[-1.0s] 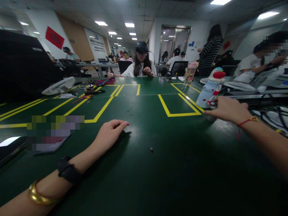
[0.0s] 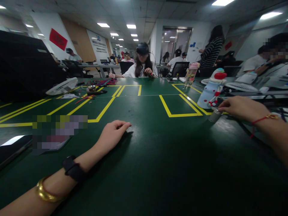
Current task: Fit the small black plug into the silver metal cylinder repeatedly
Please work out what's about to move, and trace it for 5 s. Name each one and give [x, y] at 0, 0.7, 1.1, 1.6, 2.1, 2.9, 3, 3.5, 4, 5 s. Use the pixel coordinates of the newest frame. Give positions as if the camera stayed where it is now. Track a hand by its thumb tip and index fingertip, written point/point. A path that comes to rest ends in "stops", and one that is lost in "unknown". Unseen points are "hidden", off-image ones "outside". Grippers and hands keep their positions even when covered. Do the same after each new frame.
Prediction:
silver metal cylinder: [215, 116] [215, 116] [214, 117] [162, 139] [158, 145] [166, 141] [178, 126] [197, 120] [212, 115] [212, 115]
small black plug: [218, 109] hidden hidden hidden [159, 141] [155, 149] [155, 149] [155, 149] [181, 132] [214, 108]
left hand: [130, 123]/[131, 126] [130, 124]/[131, 126] [131, 124]/[131, 126] [131, 124]/[131, 126] [158, 142]/[160, 138] [152, 145]/[153, 139] [144, 134]/[144, 131] [135, 126]/[134, 128] stops
right hand: [218, 109]/[220, 109] [216, 110]/[220, 110] [215, 112]/[220, 112] [170, 141]/[164, 130] [160, 157]/[157, 137] [168, 146]/[166, 133] [178, 131]/[178, 122] [195, 115]/[203, 107] [177, 126]/[173, 126] [214, 107]/[217, 108]

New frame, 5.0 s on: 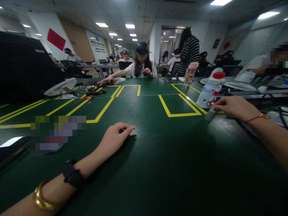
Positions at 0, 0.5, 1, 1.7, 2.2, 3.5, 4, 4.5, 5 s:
silver metal cylinder: [211, 114] [211, 114] [211, 114] [158, 147] [158, 147] hidden [215, 114] stops
small black plug: [213, 107] hidden hidden [158, 143] hidden [153, 152] [180, 133] [201, 119] [217, 107]
left hand: [134, 127]/[133, 130] [134, 127]/[133, 130] [134, 128]/[133, 130] [140, 130]/[141, 130] [157, 138]/[159, 139] [132, 123]/[133, 127] stops
right hand: [213, 106]/[216, 108] [212, 108]/[216, 109] [209, 114]/[213, 108] [161, 160]/[153, 136] [159, 159]/[154, 137] unknown

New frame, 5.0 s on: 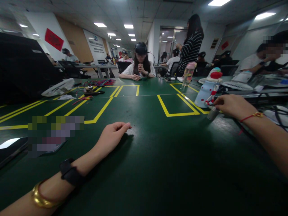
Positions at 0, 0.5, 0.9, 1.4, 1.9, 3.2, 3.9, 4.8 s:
silver metal cylinder: [212, 113] [212, 113] [212, 113] [213, 114] [161, 139] [158, 147] hidden [208, 114]
small black plug: [215, 106] [215, 107] [215, 107] hidden hidden hidden [151, 154] hidden
left hand: [130, 125]/[131, 128] [130, 124]/[131, 128] [130, 124]/[131, 128] [130, 124]/[131, 128] [131, 124]/[131, 128] [154, 155]/[153, 152] [130, 124]/[130, 127] [130, 124]/[130, 126]
right hand: [215, 105]/[215, 105] [216, 107]/[215, 105] [216, 106]/[216, 103] [212, 111]/[216, 106] [168, 139]/[158, 128] [162, 159]/[156, 143] unknown

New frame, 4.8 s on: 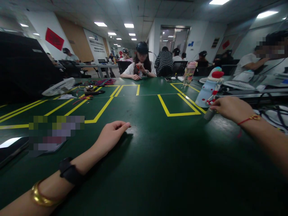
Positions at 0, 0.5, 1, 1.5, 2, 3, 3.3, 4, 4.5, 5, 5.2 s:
silver metal cylinder: [209, 114] [209, 114] [209, 114] [193, 112] [158, 144] [182, 119] [209, 113] stops
small black plug: hidden hidden hidden hidden [158, 139] [153, 151] [153, 151] [194, 120] [214, 106] hidden hidden
left hand: [130, 124]/[131, 126] [130, 125]/[130, 127] [130, 124]/[130, 127] [130, 124]/[130, 127] [141, 130]/[143, 129] [135, 127]/[135, 127] [129, 122]/[130, 125] stops

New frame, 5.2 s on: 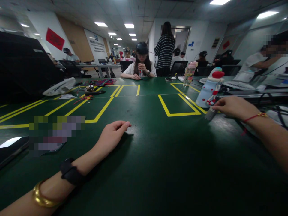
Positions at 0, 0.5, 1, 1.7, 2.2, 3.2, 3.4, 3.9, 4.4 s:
silver metal cylinder: [210, 114] [205, 113] [158, 145] [158, 146] [160, 145] [208, 113] stops
small black plug: hidden hidden [158, 141] [154, 135] hidden hidden hidden [210, 107] hidden
left hand: [130, 123]/[131, 126] [130, 123]/[131, 126] [131, 124]/[132, 126] [153, 137]/[154, 137] [153, 150]/[154, 147] [128, 123]/[130, 127] stops
right hand: [211, 108]/[217, 109] [201, 112]/[207, 108] [161, 156]/[156, 141] [160, 158]/[156, 141] [163, 153]/[157, 136] [159, 150]/[152, 151] [180, 120]/[179, 121] [210, 107]/[214, 109] [209, 108]/[212, 109]

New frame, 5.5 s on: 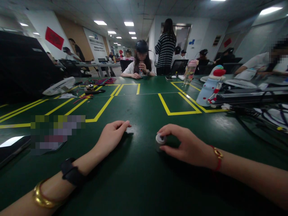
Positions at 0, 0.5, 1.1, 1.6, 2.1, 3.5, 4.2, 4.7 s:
silver metal cylinder: [160, 142] [157, 146] [162, 144] [196, 113] [211, 114] [211, 114] [211, 114] [189, 114]
small black plug: hidden [157, 140] [153, 149] [153, 151] [153, 151] hidden [214, 108] hidden
left hand: [129, 123]/[131, 126] [157, 140]/[160, 140] [153, 148]/[154, 148] [135, 128]/[136, 129] stops
right hand: [166, 145]/[163, 136] [160, 156]/[158, 138] [164, 154]/[158, 138] [192, 116]/[197, 110] [169, 135]/[164, 126] [211, 108]/[217, 108] [214, 109]/[217, 108] [192, 114]/[190, 110]

